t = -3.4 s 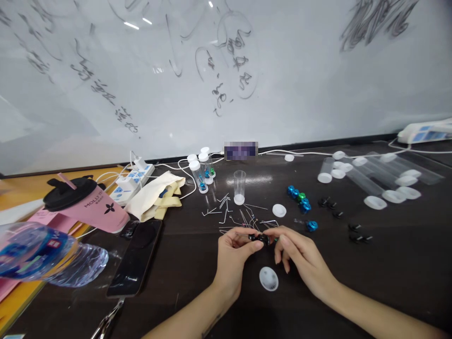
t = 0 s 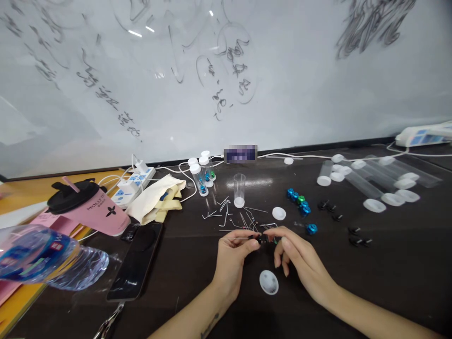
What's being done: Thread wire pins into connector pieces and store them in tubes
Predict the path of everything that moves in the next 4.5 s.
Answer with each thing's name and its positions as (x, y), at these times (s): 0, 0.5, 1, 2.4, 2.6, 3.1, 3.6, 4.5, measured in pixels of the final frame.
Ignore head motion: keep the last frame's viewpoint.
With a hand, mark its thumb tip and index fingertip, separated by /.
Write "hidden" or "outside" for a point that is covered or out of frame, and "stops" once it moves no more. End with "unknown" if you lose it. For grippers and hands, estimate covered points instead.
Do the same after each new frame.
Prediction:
right hand: (282, 238)/(266, 234) (282, 238)/(266, 232) (280, 240)/(267, 237) (271, 248)/(266, 235) stops

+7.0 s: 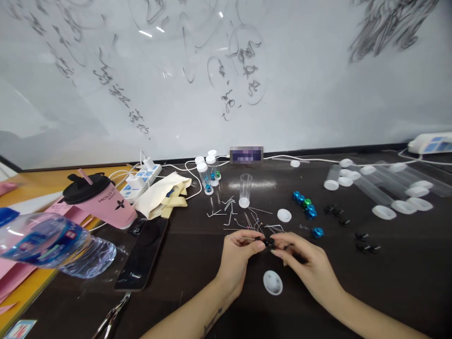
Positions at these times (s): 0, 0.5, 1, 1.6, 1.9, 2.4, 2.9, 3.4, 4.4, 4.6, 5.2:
right hand: (275, 250)/(271, 239) (276, 249)/(272, 237) (286, 241)/(275, 236) (283, 240)/(279, 230) (278, 248)/(273, 235) (276, 249)/(272, 242) (277, 249)/(273, 243) (277, 250)/(274, 241) (278, 249)/(274, 243) (281, 247)/(274, 237) (291, 247)/(275, 238)

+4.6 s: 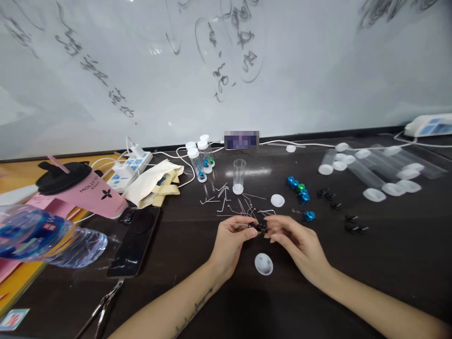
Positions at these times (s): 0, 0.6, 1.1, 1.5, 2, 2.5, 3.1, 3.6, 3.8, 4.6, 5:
right hand: (273, 232)/(266, 222) (283, 231)/(267, 223) (269, 234)/(264, 225) (268, 238)/(265, 227) (268, 234)/(262, 229) (267, 235)/(263, 229) (267, 235)/(263, 224) (267, 235)/(263, 219) (272, 231)/(263, 220) (277, 228)/(264, 217) (277, 227)/(264, 218)

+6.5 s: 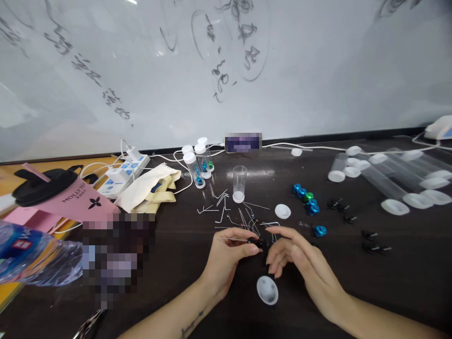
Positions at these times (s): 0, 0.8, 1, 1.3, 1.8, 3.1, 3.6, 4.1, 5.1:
right hand: (289, 244)/(267, 234) (289, 245)/(267, 237) (289, 245)/(267, 236) (288, 245)/(266, 235) (288, 245)/(266, 235) (271, 253)/(265, 238) (269, 252)/(265, 245) (269, 251)/(265, 242) (281, 245)/(265, 238)

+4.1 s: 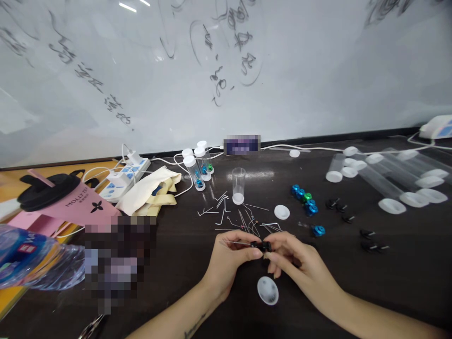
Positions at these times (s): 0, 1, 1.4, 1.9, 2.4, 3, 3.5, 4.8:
right hand: (269, 251)/(264, 242) (280, 246)/(264, 239) stops

